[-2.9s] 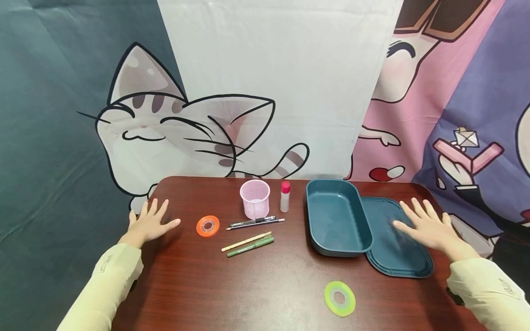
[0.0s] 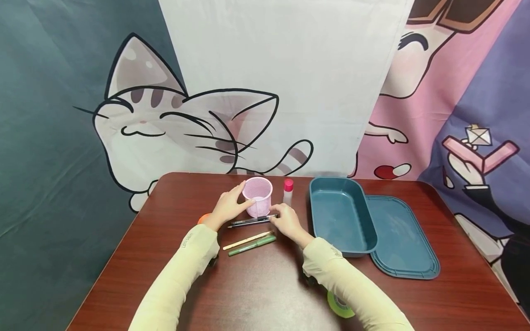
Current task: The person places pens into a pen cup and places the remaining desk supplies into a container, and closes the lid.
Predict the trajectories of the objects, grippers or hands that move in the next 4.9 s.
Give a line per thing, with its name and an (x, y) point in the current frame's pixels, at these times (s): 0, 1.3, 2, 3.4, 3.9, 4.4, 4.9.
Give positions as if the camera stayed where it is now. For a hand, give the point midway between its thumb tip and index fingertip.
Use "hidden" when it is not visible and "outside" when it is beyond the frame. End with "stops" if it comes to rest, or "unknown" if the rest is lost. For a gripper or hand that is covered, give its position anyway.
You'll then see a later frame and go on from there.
black and clear pen: (254, 220) (255, 219) (256, 221) (268, 183) (267, 182) (264, 192) (261, 195)
right hand: (269, 214) (270, 222) (273, 221) (290, 183) (280, 179) (272, 181) (268, 185)

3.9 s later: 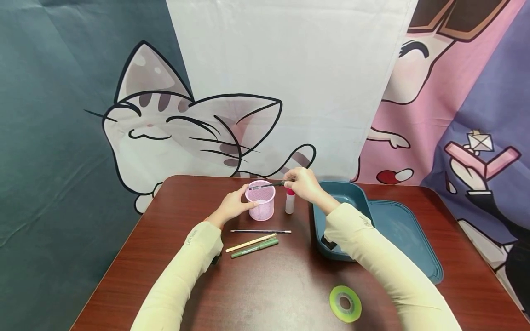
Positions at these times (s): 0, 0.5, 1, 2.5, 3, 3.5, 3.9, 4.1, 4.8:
black and clear pen: (270, 185) (267, 195) (264, 198) (264, 193) stops
right hand: (283, 183) (275, 185) (271, 188) (273, 188) (273, 204) (273, 219) (277, 227) (279, 231) (284, 235)

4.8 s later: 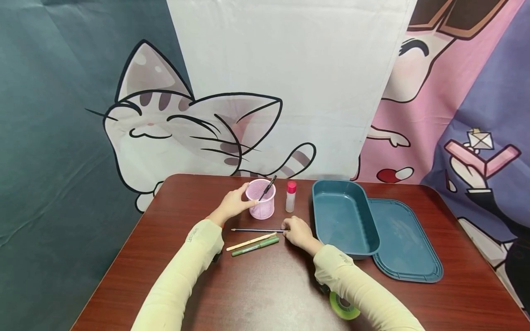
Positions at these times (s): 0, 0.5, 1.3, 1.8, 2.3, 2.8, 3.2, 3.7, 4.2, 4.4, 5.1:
dark blue pencil: (260, 230) (261, 229) (264, 225) (284, 223) (287, 201) (287, 182) (282, 183) (274, 189) (271, 192) stops
right hand: (284, 234) (285, 233) (291, 224) (300, 208) (309, 186) (311, 171) (303, 171) (290, 176) (282, 179) stops

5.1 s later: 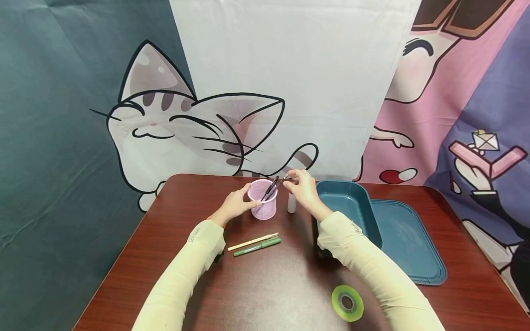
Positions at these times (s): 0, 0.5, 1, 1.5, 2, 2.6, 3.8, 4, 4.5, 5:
light wooden pencil: (253, 241) (253, 241) (253, 241) (253, 241) (253, 241) (253, 241) (253, 234) (254, 233) (261, 221) (269, 210)
right hand: (285, 180) (286, 183) (280, 195) (273, 214) (272, 226) (270, 234) (273, 235) (274, 232) (282, 221) (291, 209)

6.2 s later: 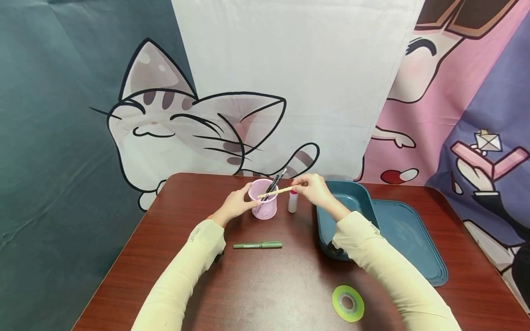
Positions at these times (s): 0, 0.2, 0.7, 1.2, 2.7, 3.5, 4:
right hand: (292, 187) (291, 186) (284, 182) (280, 185) (275, 197) (268, 221) (268, 234)

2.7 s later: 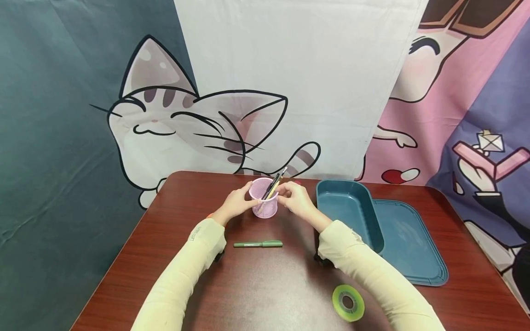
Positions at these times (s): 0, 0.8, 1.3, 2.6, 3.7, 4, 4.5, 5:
green pen: (258, 244) (258, 244) (258, 244) (258, 243) (263, 227) (268, 222) (276, 214) (284, 209)
right hand: (275, 196) (269, 220) (269, 233) (271, 247) (276, 233) (282, 227) (291, 217) (297, 202)

